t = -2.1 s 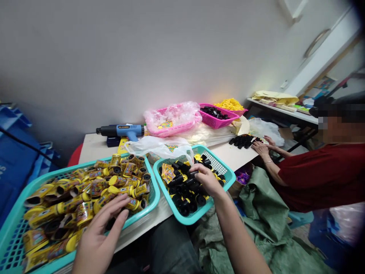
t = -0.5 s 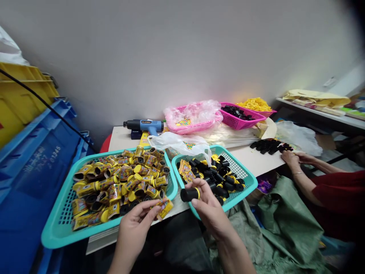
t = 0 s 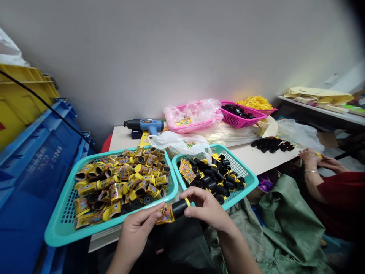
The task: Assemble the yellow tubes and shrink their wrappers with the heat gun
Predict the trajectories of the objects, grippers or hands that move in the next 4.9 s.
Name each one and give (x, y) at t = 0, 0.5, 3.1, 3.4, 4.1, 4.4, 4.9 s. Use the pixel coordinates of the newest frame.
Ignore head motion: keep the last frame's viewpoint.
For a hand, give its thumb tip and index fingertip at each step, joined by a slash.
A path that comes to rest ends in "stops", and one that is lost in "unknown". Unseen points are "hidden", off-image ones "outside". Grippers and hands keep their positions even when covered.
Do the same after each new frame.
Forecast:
right hand: (184, 214)/(181, 199) (184, 206)/(179, 204) (230, 180)/(232, 167) (231, 181)/(230, 174) (218, 166)/(213, 159) (225, 156)/(220, 155) (236, 173)/(227, 172)

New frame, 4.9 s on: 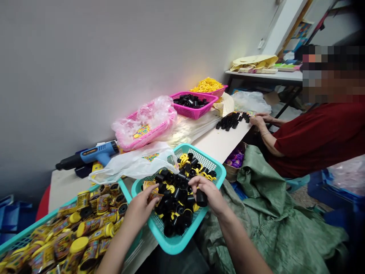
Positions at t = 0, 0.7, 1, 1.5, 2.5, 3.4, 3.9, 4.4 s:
black tube with yellow cap: (201, 196) (145, 243) (120, 250) (105, 257) (100, 272) (90, 259) (96, 265) hidden
yellow printed wrapper sleeve: (154, 194) (122, 252) (104, 250) (95, 267) outside (82, 265) (88, 270) hidden
left hand: (156, 198)/(159, 188) (123, 256)/(120, 213) (98, 257)/(106, 240) outside/(100, 254) outside/(104, 259) (78, 264)/(95, 244) (96, 272)/(108, 250) unknown
right hand: (194, 184)/(187, 185) (123, 251)/(127, 246) (112, 242)/(122, 235) (107, 255)/(109, 241) outside/(107, 252) (121, 220)/(123, 210) outside/(99, 247) (147, 196)/(142, 183)

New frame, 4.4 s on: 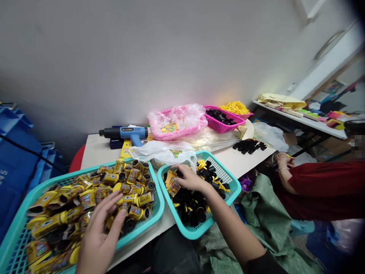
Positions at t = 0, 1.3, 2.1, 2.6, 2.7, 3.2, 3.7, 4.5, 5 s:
black tube with yellow cap: hidden hidden hidden hidden hidden hidden hidden (202, 211) (169, 210)
yellow printed wrapper sleeve: hidden hidden hidden hidden hidden hidden (162, 205) (151, 215) (152, 217)
stack of flat printed wrappers: (172, 183) (172, 181) (206, 174) (180, 189) stops
right hand: (174, 181)/(170, 169) (174, 182)/(174, 176) (207, 178)/(206, 173) (187, 178)/(187, 183) (188, 177)/(188, 184) (183, 181)/(183, 185) (199, 212)/(197, 207) (200, 221)/(200, 214) (175, 218)/(171, 202)

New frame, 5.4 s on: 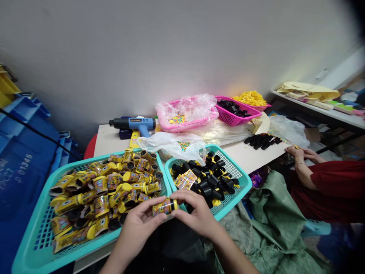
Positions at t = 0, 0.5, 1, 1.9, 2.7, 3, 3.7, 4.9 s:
black tube with yellow cap: (168, 206) (163, 213) hidden hidden hidden hidden hidden hidden
yellow printed wrapper sleeve: (161, 209) (157, 215) hidden hidden hidden hidden hidden hidden
black tube with yellow cap: hidden hidden hidden (210, 195) (190, 189) (186, 185) (159, 205) hidden
yellow printed wrapper sleeve: hidden hidden hidden hidden (174, 190) (163, 199) (153, 207) hidden
right hand: (173, 215)/(170, 198) (170, 207)/(156, 200) (205, 199)/(198, 200) (215, 196)/(208, 191) (175, 186)/(181, 193) (191, 167)/(182, 178) (183, 195)/(163, 178) (196, 208)/(196, 199)

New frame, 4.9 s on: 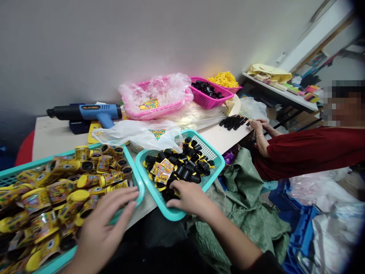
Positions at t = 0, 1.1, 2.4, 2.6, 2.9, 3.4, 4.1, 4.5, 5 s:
black tube with yellow cap: hidden hidden hidden hidden hidden hidden (178, 148) (187, 174) (161, 195)
right hand: (172, 199)/(173, 189) (197, 174)/(191, 167) (196, 176)/(194, 177) (188, 160)/(185, 155) (185, 179)/(180, 167) (174, 157)/(172, 157) (176, 151)/(177, 144) (182, 166)/(178, 168) (144, 192)/(147, 198)

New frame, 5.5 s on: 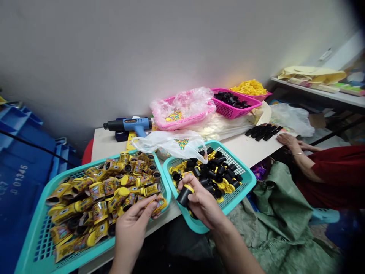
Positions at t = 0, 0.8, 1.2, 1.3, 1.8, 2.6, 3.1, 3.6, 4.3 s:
black tube with yellow cap: (185, 195) (174, 201) (171, 204) (168, 209) (165, 221) (157, 225) hidden hidden hidden
yellow printed wrapper sleeve: (159, 205) (160, 207) (158, 209) (156, 213) (159, 224) (150, 227) hidden hidden hidden
stack of flat printed wrappers: (187, 176) (187, 176) (187, 176) (187, 176) (187, 176) (187, 176) (185, 186) (193, 177) (214, 162)
left hand: (157, 203)/(156, 199) (155, 208)/(157, 200) (161, 213)/(161, 202) (164, 217)/(163, 207) (171, 227)/(168, 210) (163, 234)/(159, 222) unknown
right hand: (185, 194)/(181, 186) (175, 208)/(173, 194) (171, 217)/(170, 198) (169, 225)/(169, 202) (173, 210)/(156, 203) (163, 223)/(153, 209) (184, 193)/(187, 181) (195, 178)/(196, 175) (216, 164)/(213, 153)

